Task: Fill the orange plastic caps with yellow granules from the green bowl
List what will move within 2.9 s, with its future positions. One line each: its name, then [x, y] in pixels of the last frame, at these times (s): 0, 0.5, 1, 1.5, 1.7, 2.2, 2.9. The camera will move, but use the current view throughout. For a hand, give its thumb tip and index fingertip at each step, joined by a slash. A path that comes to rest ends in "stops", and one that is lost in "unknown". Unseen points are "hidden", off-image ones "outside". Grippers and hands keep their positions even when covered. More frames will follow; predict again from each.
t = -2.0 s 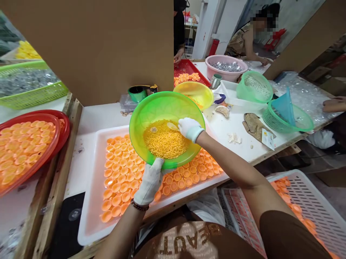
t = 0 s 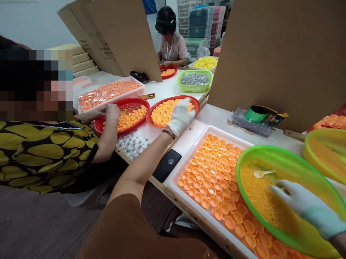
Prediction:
green bowl of yellow granules: [292, 200] [292, 200] [312, 191] [334, 181] [331, 198] [324, 194] [329, 192]
small white plastic spoon: [262, 173] [262, 173] [268, 164] [343, 217] [329, 213] [323, 215] outside
left hand: [199, 113]/[202, 111] [249, 191]/[246, 192] unknown
right hand: [271, 186]/[273, 191] [281, 185]/[281, 189] [288, 176]/[285, 173] outside [341, 217]/[339, 213] outside outside

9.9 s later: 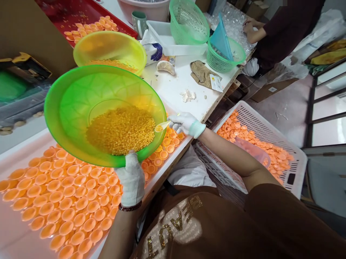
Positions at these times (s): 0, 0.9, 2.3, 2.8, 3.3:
green bowl of yellow granules: [106, 115] [90, 130] hidden [90, 130] [82, 130]
small white plastic spoon: [162, 127] [143, 132] [157, 116] [144, 134] [173, 122]
left hand: [134, 150]/[121, 143] [122, 162]/[110, 154] unknown
right hand: [169, 117]/[169, 120] [145, 125]/[143, 128] [163, 112]/[160, 114] [145, 127]/[147, 129] [176, 118]/[175, 121]

